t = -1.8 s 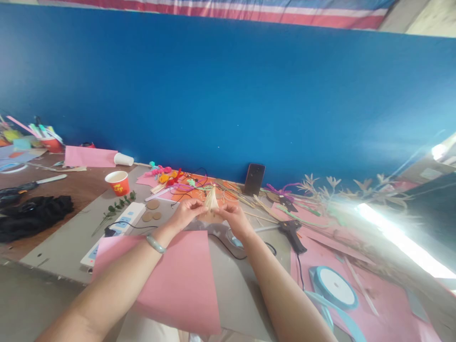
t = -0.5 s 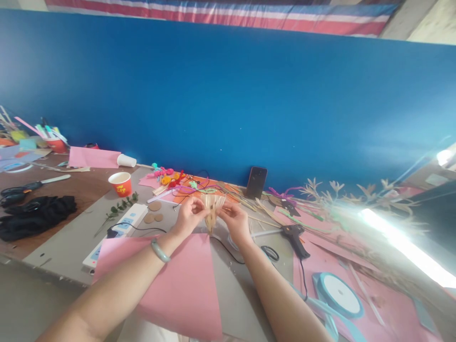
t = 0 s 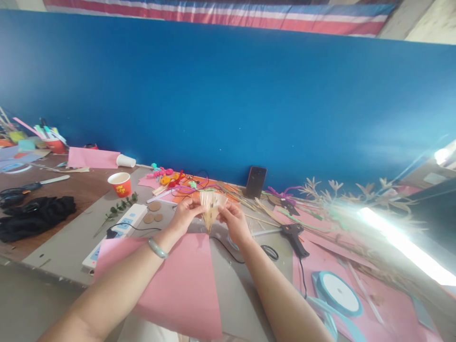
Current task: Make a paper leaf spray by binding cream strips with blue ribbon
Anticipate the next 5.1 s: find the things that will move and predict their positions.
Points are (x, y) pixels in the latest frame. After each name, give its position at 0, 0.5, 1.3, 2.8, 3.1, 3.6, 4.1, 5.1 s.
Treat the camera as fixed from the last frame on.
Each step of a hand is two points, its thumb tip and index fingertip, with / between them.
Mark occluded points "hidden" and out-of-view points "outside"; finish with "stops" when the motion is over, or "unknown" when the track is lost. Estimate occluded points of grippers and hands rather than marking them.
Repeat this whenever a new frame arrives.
cream fan-shaped husk piece: (210, 208) (212, 207) (213, 208) (210, 208) (212, 212) (211, 226) (210, 220) (204, 215)
left hand: (208, 207)/(204, 205) (207, 206)/(203, 204) (208, 206)/(202, 208) (209, 211)/(208, 214) (213, 218)/(210, 218) (216, 223)/(210, 229) (210, 208)/(210, 215) (209, 212)/(207, 216)
right hand: (220, 206)/(223, 211) (221, 205)/(224, 209) (220, 204)/(223, 209) (220, 207)/(222, 213) (223, 206)/(225, 210) (216, 212)/(219, 211) (217, 208)/(221, 217) (231, 200)/(231, 206)

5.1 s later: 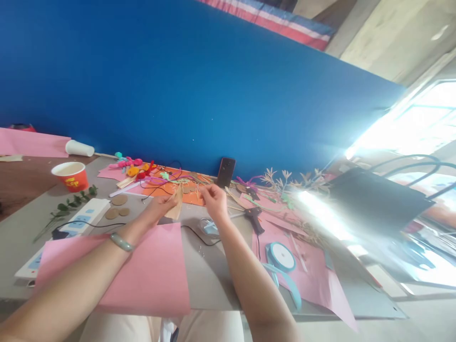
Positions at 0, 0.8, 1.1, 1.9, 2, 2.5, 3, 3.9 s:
cream fan-shaped husk piece: (175, 204) (173, 201) (175, 200) (176, 200) (176, 200) (181, 205) (173, 197) (171, 195)
black-handled scissors: (222, 234) (222, 234) (222, 234) (217, 194) (210, 188) (185, 212) (169, 203) (165, 199)
loose length of light blue ribbon: (282, 277) (282, 277) (282, 277) (241, 255) (239, 251) (238, 237) stops
right hand: (202, 187)/(201, 193) (238, 232)/(238, 233) (239, 231)/(241, 233) (249, 178)/(249, 189) (246, 178)/(244, 188) (195, 200)/(193, 204) (220, 172)/(234, 173) (218, 173)/(235, 173)

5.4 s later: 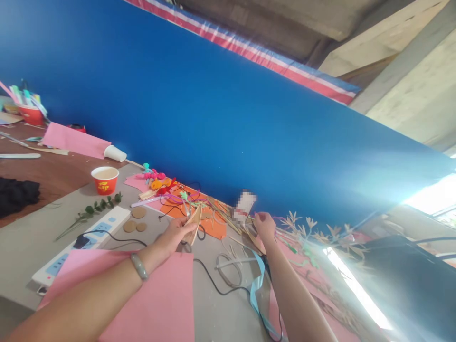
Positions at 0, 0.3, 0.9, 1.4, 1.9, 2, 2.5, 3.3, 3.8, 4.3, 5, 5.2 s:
cream fan-shaped husk piece: (192, 225) (194, 225) (199, 227) (205, 230) (209, 244) (212, 249) (217, 246) (218, 257) (217, 250) (220, 259) (221, 268) (221, 266)
black-handled scissors: (195, 235) (197, 236) (206, 238) (210, 239) (214, 233) (218, 231) (221, 231) (225, 233) (225, 232) (226, 241) stops
left hand: (198, 224)/(197, 225) (199, 225)/(199, 226) (203, 230)/(206, 230) (207, 237)/(210, 238) (212, 246)/(214, 248) (213, 250)/(213, 255) (211, 248)/(215, 248) (215, 258)/(218, 261) (215, 253)/(212, 260) (219, 261)/(216, 268) (217, 266)/(218, 270) (217, 267)/(218, 270)
right hand: (257, 213)/(257, 214) (242, 226)/(241, 225) (201, 247)/(206, 240) (202, 248)/(211, 245) (210, 246)/(216, 246) (213, 245)/(218, 244) (216, 243)/(220, 244) (219, 242)/(223, 246) (218, 243)/(220, 243) (222, 240)/(221, 247) (226, 240)/(224, 249) (226, 238)/(224, 248)

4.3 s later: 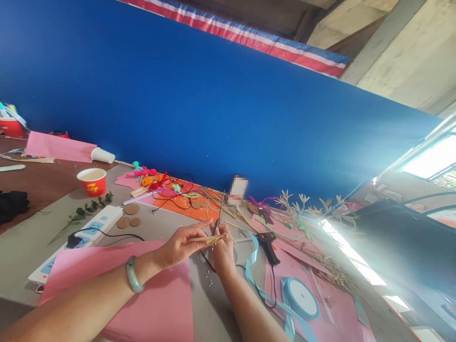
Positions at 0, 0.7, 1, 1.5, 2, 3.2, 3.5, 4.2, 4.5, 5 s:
cream fan-shaped husk piece: (209, 240) (212, 248) (211, 246) (212, 252) hidden (189, 210) (194, 212) (202, 222) stops
left hand: (208, 242)/(207, 249) (208, 247)/(210, 250) (207, 248)/(210, 251) (208, 252)/(211, 254) unknown
right hand: (213, 224)/(213, 230) (216, 223)/(216, 231) (217, 221)/(217, 231) (217, 221)/(218, 229) (217, 222)/(217, 230) (209, 225)/(214, 232) (205, 227)/(212, 231) (201, 230)/(210, 231) stops

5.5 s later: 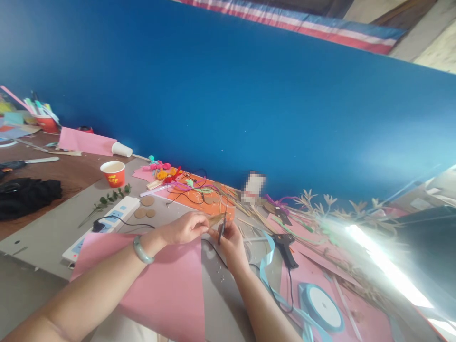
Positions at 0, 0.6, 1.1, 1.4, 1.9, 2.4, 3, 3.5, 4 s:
cream fan-shaped husk piece: (215, 220) (215, 214) (204, 203) (203, 202) (201, 201) (211, 216) (207, 205) (217, 215) (213, 212)
black-handled scissors: (224, 222) (225, 223) (228, 221) (228, 222) (229, 220) (226, 223) (228, 222) (225, 224) (237, 226)
left hand: (206, 228)/(205, 233) (208, 223)/(207, 228) (197, 208)/(193, 219) (207, 214)/(203, 222) (208, 217)/(207, 218) (212, 226)/(208, 233) (211, 221)/(207, 222) (212, 224)/(211, 234) (212, 228)/(210, 228)

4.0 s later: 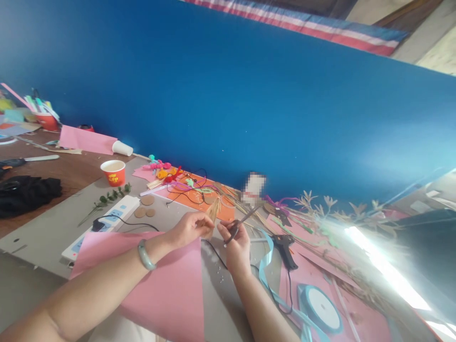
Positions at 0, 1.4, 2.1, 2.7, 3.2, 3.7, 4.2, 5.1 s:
cream fan-shaped husk piece: (214, 212) (208, 233) (211, 236) (204, 226) (198, 212) (202, 220) (203, 222) (202, 225)
black-handled scissors: (237, 227) (238, 223) (228, 229) (231, 224) (219, 233) stops
left hand: (212, 228)/(210, 228) (209, 222)/(206, 226) (211, 240)/(213, 233) (206, 218)/(205, 221) (199, 206)/(195, 207) (202, 217)/(201, 215) (204, 225)/(202, 224) (204, 228)/(204, 225)
right hand: (219, 226)/(226, 226) (224, 224)/(233, 227) (218, 228)/(228, 229) (219, 224)/(226, 225) (216, 243)/(230, 242) (215, 243)/(233, 244) stops

